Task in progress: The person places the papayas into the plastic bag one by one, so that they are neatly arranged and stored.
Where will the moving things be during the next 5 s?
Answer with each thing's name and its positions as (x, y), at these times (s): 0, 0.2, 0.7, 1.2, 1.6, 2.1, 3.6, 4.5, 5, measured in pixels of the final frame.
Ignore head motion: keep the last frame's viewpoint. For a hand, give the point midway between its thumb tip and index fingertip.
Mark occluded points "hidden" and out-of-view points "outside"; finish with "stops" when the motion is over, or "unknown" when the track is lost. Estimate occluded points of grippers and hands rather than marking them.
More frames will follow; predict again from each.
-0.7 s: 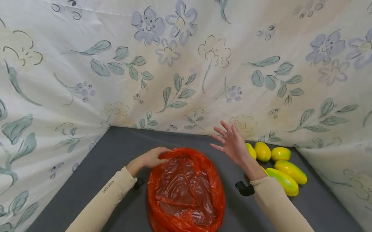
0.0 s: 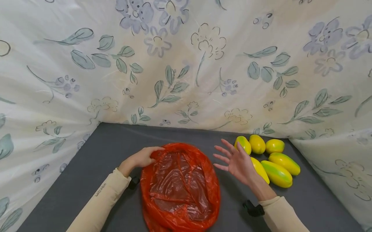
yellow-green papaya: (260, 171) (260, 171) (260, 171) (260, 171) (260, 171) (260, 171) (243, 170) (217, 157) (194, 158)
left hand: (160, 156) (158, 156) (157, 154) (153, 153) (152, 152) (154, 153) (159, 154) (164, 156) (167, 157)
right hand: (231, 141) (233, 146) (250, 151) (266, 156) (282, 164) (278, 169) (254, 168) (227, 155) (202, 156)

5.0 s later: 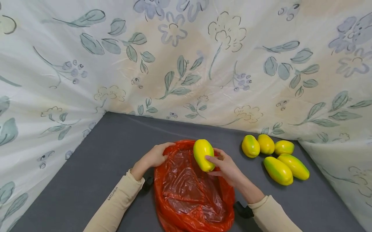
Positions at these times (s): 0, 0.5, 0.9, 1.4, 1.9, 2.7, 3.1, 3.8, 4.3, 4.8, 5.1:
yellow-green papaya: (203, 155) (196, 157) (192, 156) (182, 157) stops
right hand: (210, 153) (201, 154) (197, 153) (191, 153) (188, 155) (201, 156) (212, 154) (238, 150) (255, 156) (269, 164) (279, 170)

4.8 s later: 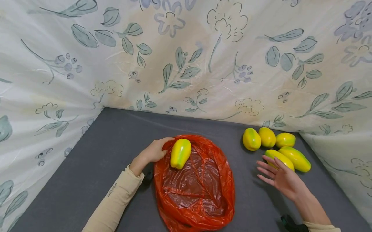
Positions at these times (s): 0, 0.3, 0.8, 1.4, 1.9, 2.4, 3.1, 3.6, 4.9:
yellow-green papaya: (280, 160) (280, 160) (280, 160) (280, 160) (280, 160) (278, 164) (271, 165) (270, 162) (247, 158)
right hand: (271, 157) (280, 163) (302, 167) (311, 169) (304, 165) (293, 160) (282, 161) (280, 160) (257, 154)

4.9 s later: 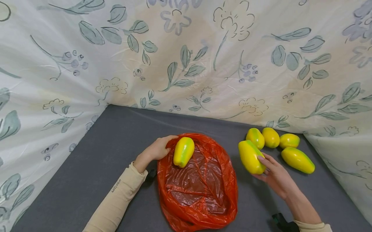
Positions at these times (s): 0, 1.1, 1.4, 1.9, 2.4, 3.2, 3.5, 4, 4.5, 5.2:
yellow-green papaya: (252, 157) (215, 165) (206, 168) (197, 173) (194, 175) (191, 177) (188, 178) (183, 179) (174, 181) (179, 182)
right hand: (260, 154) (222, 160) (213, 163) (203, 168) (198, 169) (197, 173) (194, 173) (190, 175) (184, 176) (195, 173)

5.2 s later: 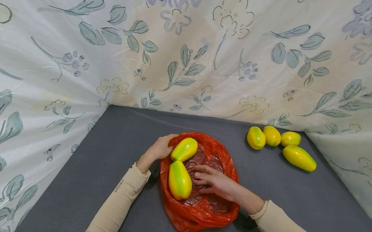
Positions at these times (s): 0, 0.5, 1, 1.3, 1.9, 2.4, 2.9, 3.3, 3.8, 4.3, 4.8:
right hand: (197, 171) (204, 168) (222, 156) (233, 153) (249, 147) (261, 144) (267, 145) (270, 144) (270, 141) (266, 137) (265, 137)

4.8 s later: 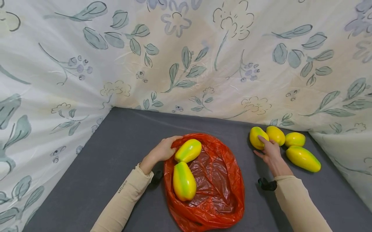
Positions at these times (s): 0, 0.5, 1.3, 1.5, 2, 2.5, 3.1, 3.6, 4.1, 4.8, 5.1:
yellow-green papaya: (259, 138) (259, 138) (258, 140) (254, 143) (245, 145) (237, 149) (229, 159) (223, 171) (218, 182) (215, 195) (216, 200)
right hand: (267, 137) (266, 137) (265, 139) (263, 143) (255, 145) (248, 150) (239, 158) (232, 168) (227, 177) (221, 189) (220, 188)

